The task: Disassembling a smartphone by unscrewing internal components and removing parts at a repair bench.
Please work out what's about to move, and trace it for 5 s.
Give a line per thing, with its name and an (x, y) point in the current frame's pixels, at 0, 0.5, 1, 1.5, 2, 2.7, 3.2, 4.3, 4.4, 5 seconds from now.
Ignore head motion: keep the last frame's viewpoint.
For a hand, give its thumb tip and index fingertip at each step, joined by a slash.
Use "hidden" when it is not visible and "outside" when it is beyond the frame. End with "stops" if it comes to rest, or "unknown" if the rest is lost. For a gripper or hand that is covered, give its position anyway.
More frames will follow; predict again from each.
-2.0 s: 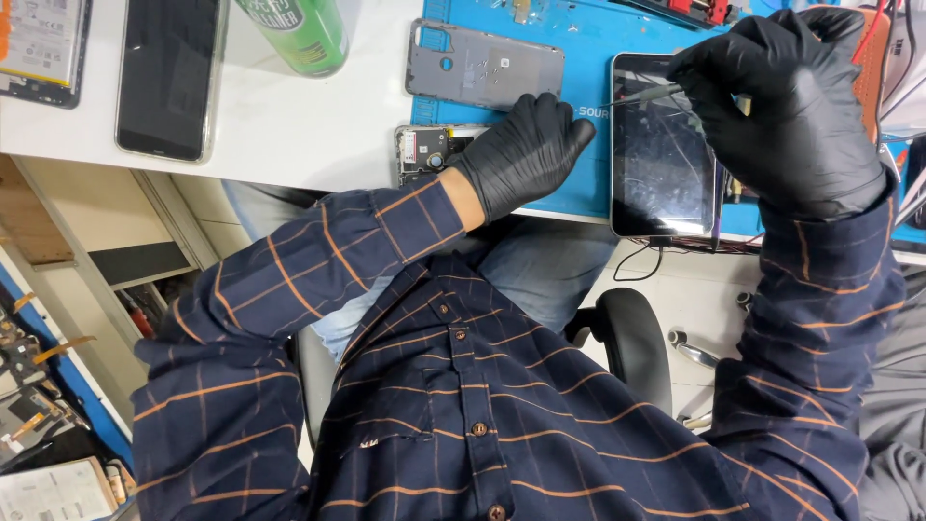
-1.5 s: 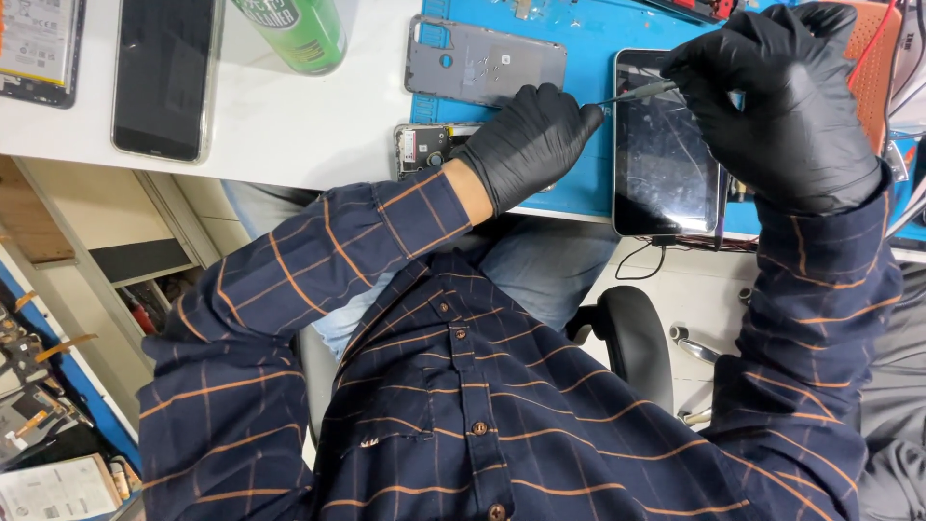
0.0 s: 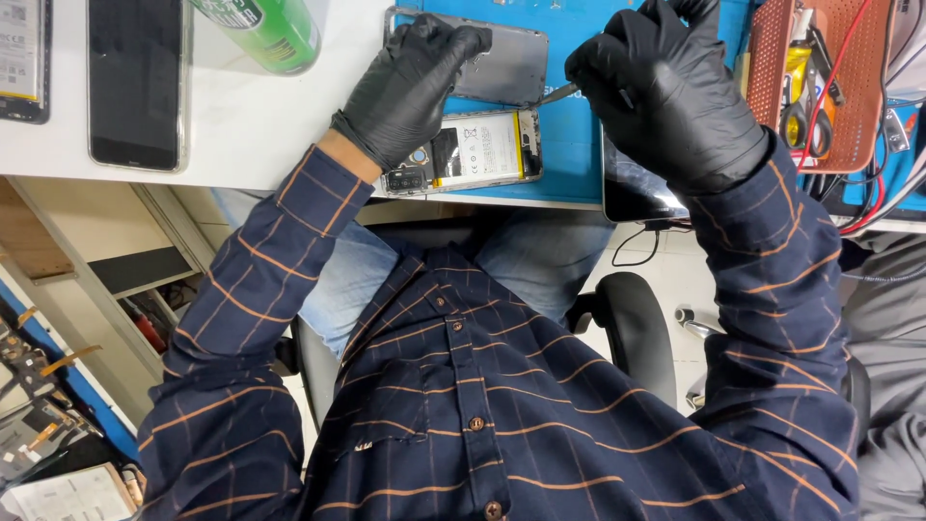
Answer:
slim silver precision screwdriver: (567, 91) (566, 89) (548, 97) (529, 79) (534, 85) (545, 79) (633, 105) (597, 145) (595, 147) (593, 170)
left hand: (429, 79)/(483, 40) (476, 55)/(495, 16) (449, 55)/(492, 13) (481, 99)/(534, 56) (512, 98)/(542, 72) (534, 93)/(552, 86) (532, 88)/(546, 81) (472, 80)/(487, 45) (496, 130)/(505, 86) (511, 195)/(524, 158)
right hand: (586, 60)/(580, 70) (587, 61)/(580, 71) (553, 66)/(556, 48) (533, 81)/(548, 54) (540, 91)/(550, 61) (547, 76)/(563, 63) (657, 89)/(653, 86) (619, 123)/(613, 131) (618, 126)/(618, 140) (614, 157)/(607, 151)

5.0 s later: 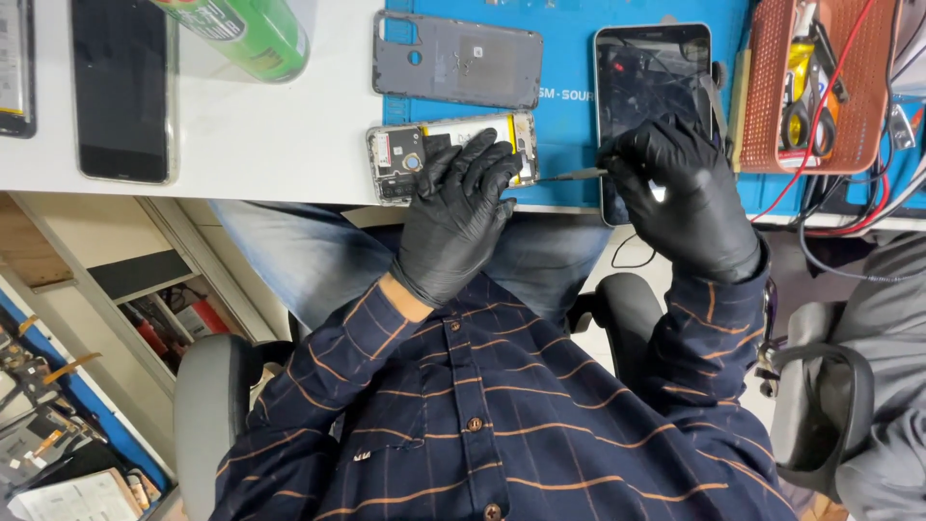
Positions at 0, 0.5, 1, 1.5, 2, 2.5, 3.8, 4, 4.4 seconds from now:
slim silver precision screwdriver: (590, 174) hidden hidden hidden hidden (663, 165) (638, 135) (635, 137) (619, 148)
left hand: (508, 199)/(521, 162) (517, 170)/(524, 147) (538, 172)/(547, 157) (560, 161)/(558, 154) (547, 168)/(550, 164) (551, 189)/(554, 199) (543, 183)/(548, 198) (546, 187)/(553, 191) (403, 55)/(434, 23)
right hand: (612, 160)/(605, 155) (547, 175)/(545, 121) (549, 175)/(553, 161) (562, 168)/(562, 143) (602, 181)/(584, 167) (695, 152)/(677, 146) (675, 128)/(675, 126) (676, 130)/(662, 121) (658, 140)/(648, 131)

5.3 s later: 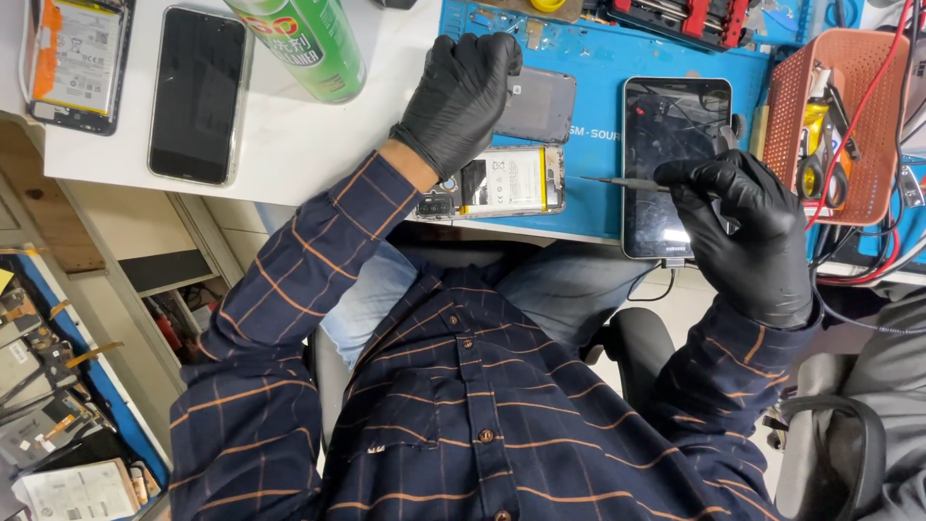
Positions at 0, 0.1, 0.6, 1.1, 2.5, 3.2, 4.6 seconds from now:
slim silver precision screwdriver: (644, 184) (644, 185) (634, 189) (611, 188) (700, 127) (646, 209) (574, 183)
left hand: (468, 82)/(499, 69) (464, 87)/(501, 69) (464, 84)/(502, 29) (536, 170)/(532, 148) (534, 202)/(532, 152) (499, 198)/(531, 130) (508, 220)/(519, 146)
right hand: (675, 182)/(669, 168) (676, 181)/(668, 169) (662, 185)/(654, 172) (638, 178)/(623, 174) (718, 136)/(730, 132) (674, 211)/(670, 204) (570, 172)/(554, 141)

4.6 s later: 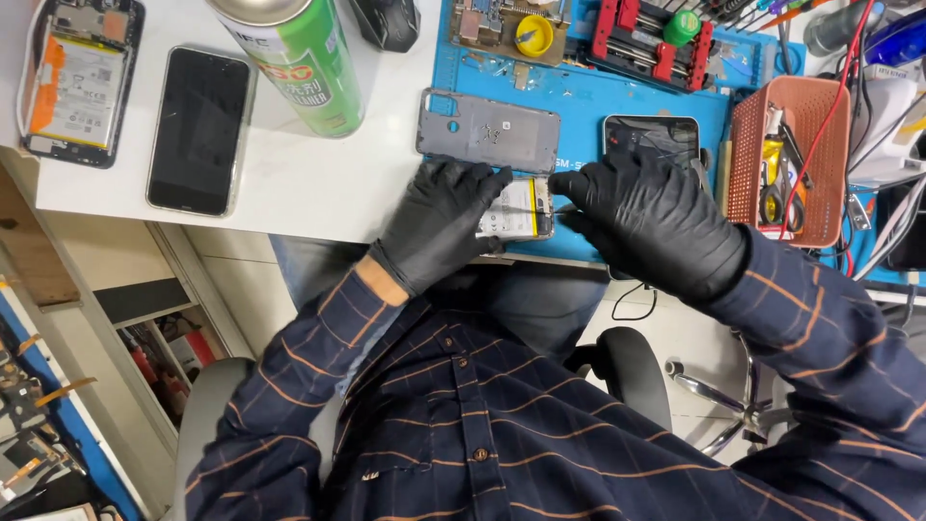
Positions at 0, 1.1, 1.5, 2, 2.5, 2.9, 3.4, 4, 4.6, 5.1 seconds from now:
slim silver precision screwdriver: (561, 211) (537, 213) (534, 208) (577, 203) (697, 219) (672, 205) (569, 237) (536, 239) (504, 241) (523, 242)
opened smartphone with exposed battery: (483, 207) (456, 213) (456, 213) (453, 214) (451, 208) stops
left hand: (497, 245)/(507, 177) (496, 241)/(484, 205) (488, 214)/(522, 187) (514, 220)/(554, 191) (501, 219)/(551, 213) (509, 216)/(540, 211) (484, 235)/(498, 203) (499, 247)/(505, 219) (483, 235)/(502, 218) (495, 243)/(504, 223)
right hand: (557, 201)/(543, 174) (539, 200)/(540, 189) (531, 197)/(563, 195) (597, 188)/(598, 194) (727, 211)/(716, 202) (705, 201)/(708, 207) (583, 230)/(584, 227) (549, 227)/(506, 212) (562, 239)/(497, 213) (524, 236)/(533, 218)

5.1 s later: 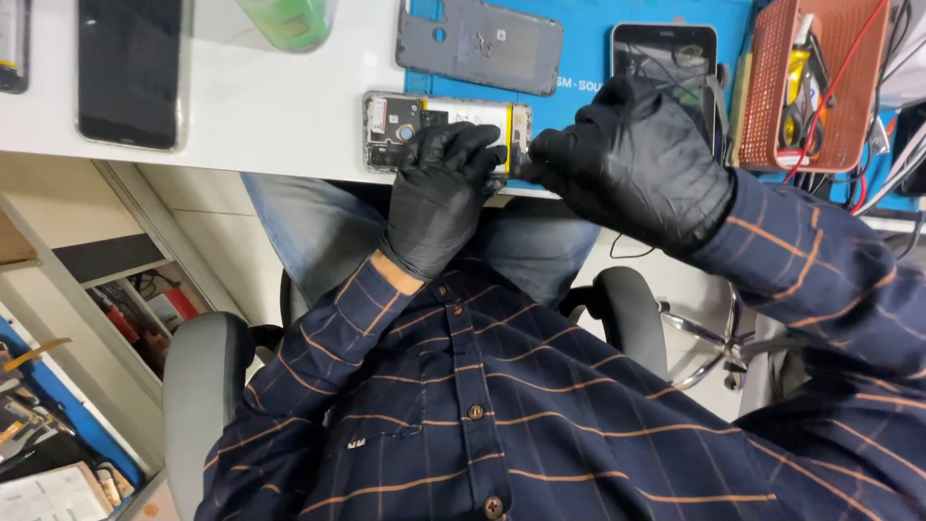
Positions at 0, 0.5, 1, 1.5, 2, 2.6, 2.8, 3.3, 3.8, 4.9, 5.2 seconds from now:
slim silver precision screwdriver: (524, 171) (526, 170) (557, 142) (551, 141) (576, 127) (563, 113) (568, 113) (664, 121) (708, 146) (694, 143) (692, 143)
left hand: (490, 177)/(500, 153) (511, 186)/(509, 153) (508, 169)/(511, 159) (499, 157)/(499, 152) (503, 153)/(492, 158) (509, 153)/(486, 154) (509, 148)/(505, 152) (500, 124)/(507, 140) (522, 139)/(525, 156) stops
right hand: (525, 163)/(535, 142) (528, 157)/(560, 155) (572, 121)/(582, 130) (569, 109)/(590, 131) (590, 117)/(578, 107) (582, 93)/(569, 95) (588, 100)/(576, 91) (687, 114)/(706, 123) (728, 142)/(730, 146) (724, 139)/(722, 150) (722, 140)/(721, 143)

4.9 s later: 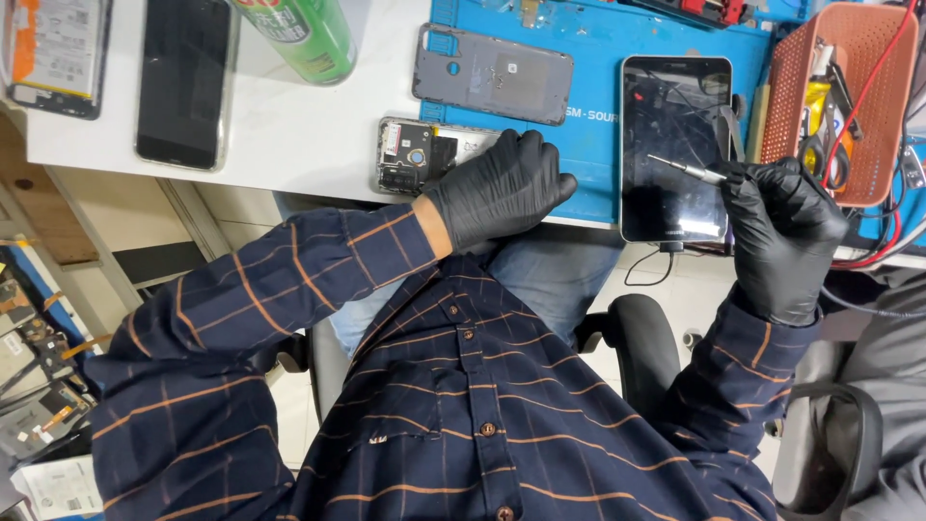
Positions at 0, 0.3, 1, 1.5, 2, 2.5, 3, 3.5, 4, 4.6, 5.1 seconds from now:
slim silver precision screwdriver: (706, 175) (704, 175) (693, 182) (682, 185) (676, 184) (673, 185) (671, 186) (674, 185) (675, 186) (685, 177) (678, 179)
left hand: (536, 170)/(541, 183) (536, 174)/(541, 185) (474, 63)/(497, 60) (471, 62)/(491, 62) (483, 67)/(486, 71) (494, 66)/(494, 70) (483, 60)/(494, 75) (488, 63)/(483, 61) (488, 51)/(501, 50) (471, 46)/(478, 40) (478, 82)/(486, 55)
right hand: (736, 172)/(735, 182) (735, 173)/(734, 176) (723, 177)/(719, 174) (708, 178)/(712, 194) (703, 179)/(705, 187) (702, 179)/(702, 189) (702, 178)/(703, 190) (705, 178)/(703, 185) (704, 179)/(701, 175) (709, 175)/(719, 195) (704, 177)/(703, 186)

